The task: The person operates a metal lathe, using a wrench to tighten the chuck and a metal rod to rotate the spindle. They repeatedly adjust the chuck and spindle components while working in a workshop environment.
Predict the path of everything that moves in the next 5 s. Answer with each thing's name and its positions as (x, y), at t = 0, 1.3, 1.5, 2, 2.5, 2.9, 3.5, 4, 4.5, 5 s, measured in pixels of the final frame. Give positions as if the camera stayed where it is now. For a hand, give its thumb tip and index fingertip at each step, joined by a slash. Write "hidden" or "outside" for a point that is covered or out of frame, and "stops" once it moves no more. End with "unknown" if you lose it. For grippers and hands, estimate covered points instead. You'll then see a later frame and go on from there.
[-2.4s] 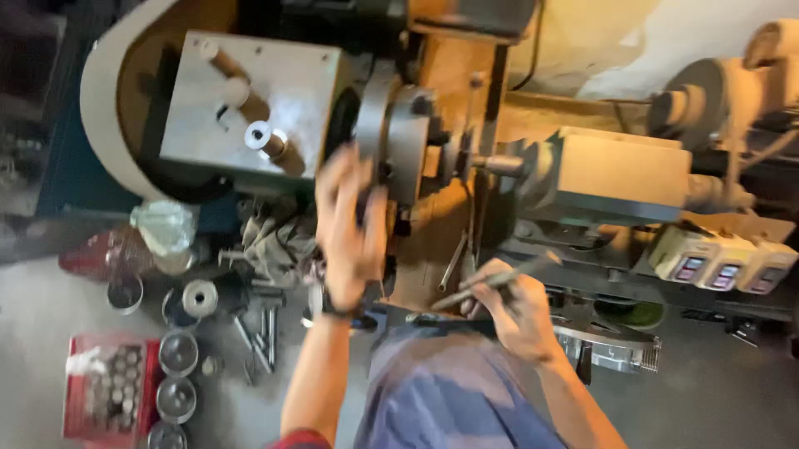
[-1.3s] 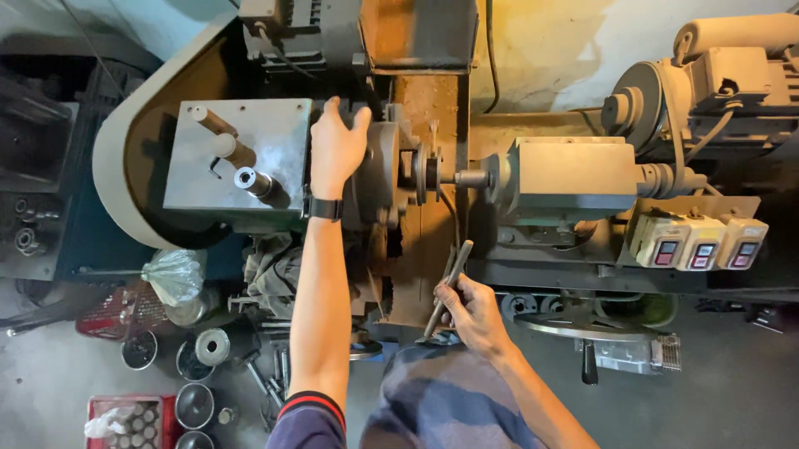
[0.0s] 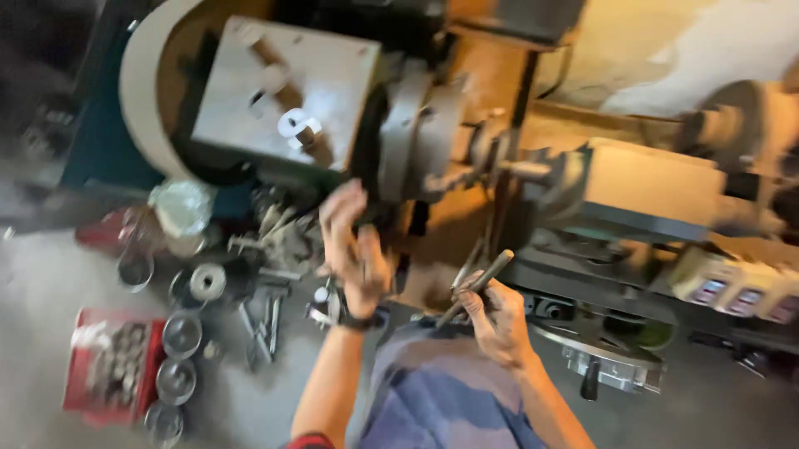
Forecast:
metal rod: (476, 287) (490, 285) (491, 286) (458, 285) (463, 287) (487, 276) (488, 275) (478, 280) (466, 280) (450, 287)
round metal lathe chuck: (419, 135) (453, 131) (441, 142) (438, 138) (438, 138) (442, 137) (429, 141) (435, 137) (430, 143) (430, 143)
small metal handwheel with black handle: (343, 314) (343, 314) (343, 314) (354, 302) (355, 310) (389, 326) (389, 326) (389, 326) (389, 326) (351, 313)
left hand: (365, 231)/(362, 198) (432, 112)/(412, 96) (410, 206)/(391, 183) (339, 298)/(325, 299) (334, 298)/(330, 308) (427, 151)/(417, 121) (405, 193)/(379, 170) (440, 83)/(410, 63) (365, 275)/(353, 260) (342, 303)/(324, 301)
right hand: (462, 293)/(461, 295) (478, 289)/(474, 289) (491, 285)/(473, 282) (447, 293)/(441, 284) (457, 293)/(450, 286) (479, 277)/(472, 279) (482, 272)/(474, 277) (472, 281)/(467, 284) (457, 283)/(454, 285) (441, 291)/(437, 292)

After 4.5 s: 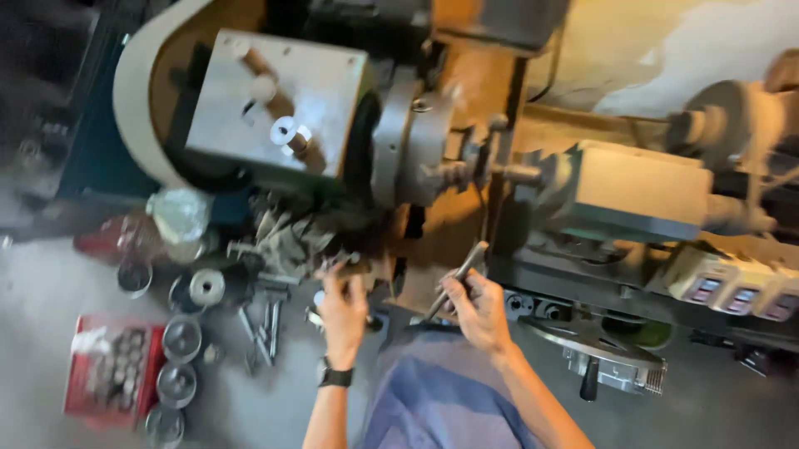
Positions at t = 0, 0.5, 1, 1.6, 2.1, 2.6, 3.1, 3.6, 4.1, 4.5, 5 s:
metal rod: (456, 281) (440, 288) (455, 281) (469, 284) (463, 281) (465, 286) (439, 280) (453, 286) (464, 287) stops
small metal handwheel with black handle: (350, 322) (342, 317) (368, 331) (368, 331) (368, 331) (368, 331) (346, 312) (351, 316) (368, 329) stops
left hand: (356, 279)/(345, 264) (336, 307)/(318, 307) (321, 279)/(307, 282) (407, 100)/(387, 88) (403, 137)/(384, 108) (390, 209)/(365, 184) (335, 302)/(319, 306) (330, 301)/(325, 308) (418, 99)/(392, 76) (408, 131)/(386, 102) (423, 95)/(403, 66)
right hand: (447, 283)/(444, 286) (431, 293)/(427, 293) (449, 282)/(444, 281) (463, 283)/(459, 284) (455, 283)/(451, 286) (456, 289)/(453, 288) (431, 285)/(426, 285) (442, 289)/(438, 291) (454, 289)/(449, 287) stops

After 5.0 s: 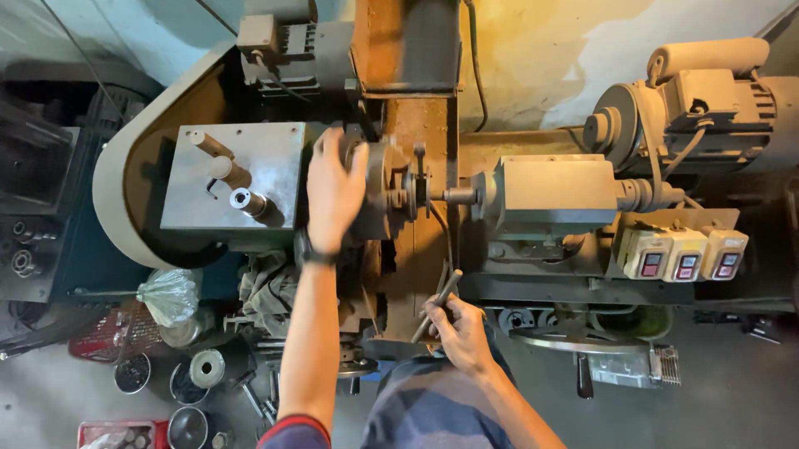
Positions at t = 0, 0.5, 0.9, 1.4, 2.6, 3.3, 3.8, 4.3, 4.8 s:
metal rod: (437, 306) (438, 306) (419, 307) (419, 308) (425, 309) (428, 312) (406, 315) (406, 321) (413, 317)
small metal handwheel with black handle: (348, 368) (348, 368) (336, 359) (340, 365) (326, 364) (326, 364) (340, 358) (343, 366) (331, 348)
left hand: (357, 143)/(336, 123) (350, 277)/(327, 256) (317, 352)/(308, 366) (321, 353)/(314, 365) (357, 263)/(328, 257) (358, 251)/(333, 237) (320, 348)/(314, 365) (316, 356)/(309, 360) (343, 219)/(328, 195)
right hand: (430, 308)/(426, 310) (430, 309)/(426, 309) (412, 312)/(408, 313) (411, 313)/(406, 314) (420, 310)/(417, 312) (421, 315)/(418, 318) (399, 322)/(396, 322) (396, 327)/(395, 326) (407, 319)/(404, 320)

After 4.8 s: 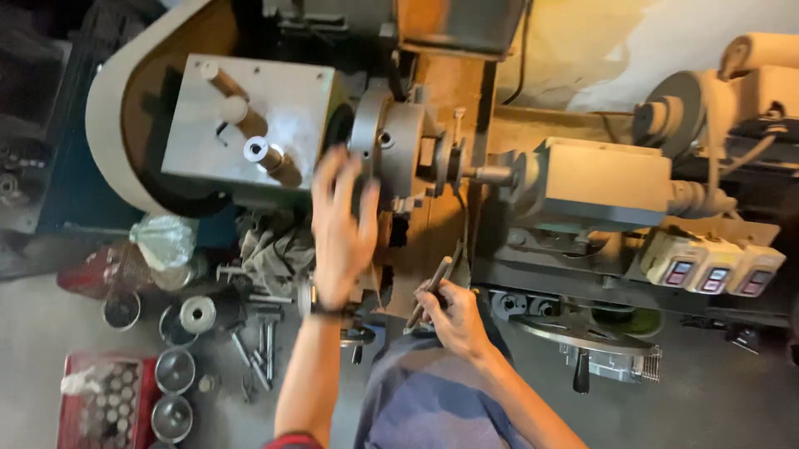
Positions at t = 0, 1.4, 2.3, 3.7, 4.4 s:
metal rod: (428, 294) (461, 283) (471, 75) (544, 93) (541, 99)
left hand: (371, 185)/(356, 157) (374, 197)/(345, 179) (395, 94)/(369, 106) (391, 82)/(359, 60) (383, 142)/(363, 113)
right hand: (421, 295)/(418, 296) (455, 285)/(451, 284) (460, 66)/(465, 87) (537, 88)/(528, 96) (531, 92)/(526, 101)

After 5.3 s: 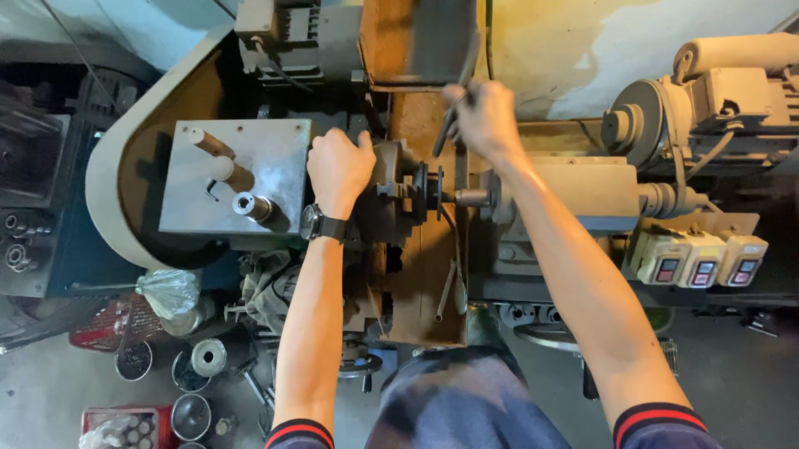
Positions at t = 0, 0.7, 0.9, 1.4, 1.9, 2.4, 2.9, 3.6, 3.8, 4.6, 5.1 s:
metal rod: (457, 95) (509, 133) (509, 136) (512, 135) (472, 103) (501, 114) (486, 144) (493, 146) (494, 146) (443, 104) (471, 87)
left hand: (366, 133)/(344, 148) (349, 218)/(317, 205) (368, 151)/(336, 131) (350, 204)/(310, 184) (368, 138)/(347, 151) (368, 136)/(345, 148) (369, 266)/(343, 250) (365, 241)/(336, 224) (357, 247)/(322, 235) (367, 133)/(343, 146) (368, 133)/(342, 145)
right hand: (445, 94)/(452, 111) (498, 132)/(495, 139) (499, 132)/(496, 138) (499, 132)/(498, 137) (473, 93)/(462, 99) (490, 107)/(488, 109) (476, 142)/(479, 142) (481, 143)/(483, 145) (486, 140)/(484, 146) (432, 89)/(443, 109) (457, 83)/(464, 95)

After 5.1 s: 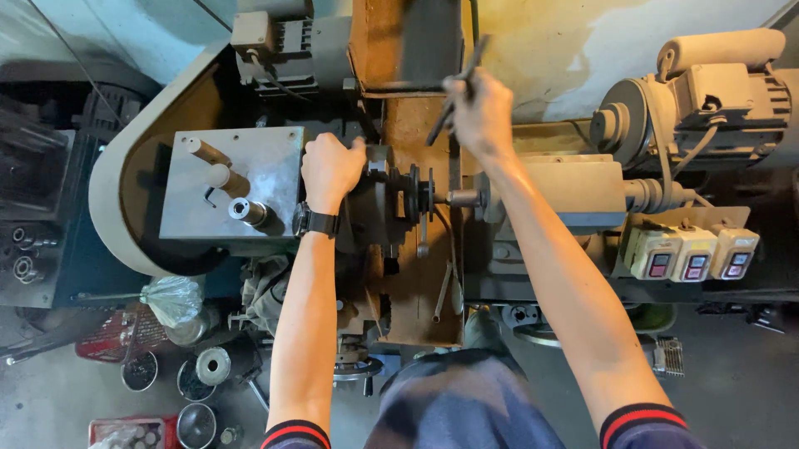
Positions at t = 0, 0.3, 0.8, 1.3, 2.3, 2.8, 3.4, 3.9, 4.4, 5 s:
metal rod: (458, 90) (484, 130) (480, 139) (485, 136) (510, 144) (399, 331) (512, 239) (497, 151) (505, 149) (510, 152)
small metal handwheel with black handle: (348, 369) (348, 369) (348, 369) (348, 369) (348, 369) (290, 379) (333, 375) stops
left hand: (360, 138)/(335, 150) (353, 172)/(329, 159) (342, 206)/(314, 188) (356, 237)/(324, 220) (350, 298)/(343, 289) (317, 350)/(300, 358) (324, 351)/(288, 361) (353, 134)/(338, 145) (357, 265)/(330, 246) (348, 153)/(328, 136)
right hand: (445, 87)/(452, 98) (479, 122)/(479, 125) (471, 130)/(472, 137) (476, 127)/(475, 135) (537, 137)/(527, 146) (397, 327)/(393, 328) (501, 235)/(510, 220) (478, 148)/(482, 148) (491, 143)/(491, 146) (498, 145)/(495, 146)

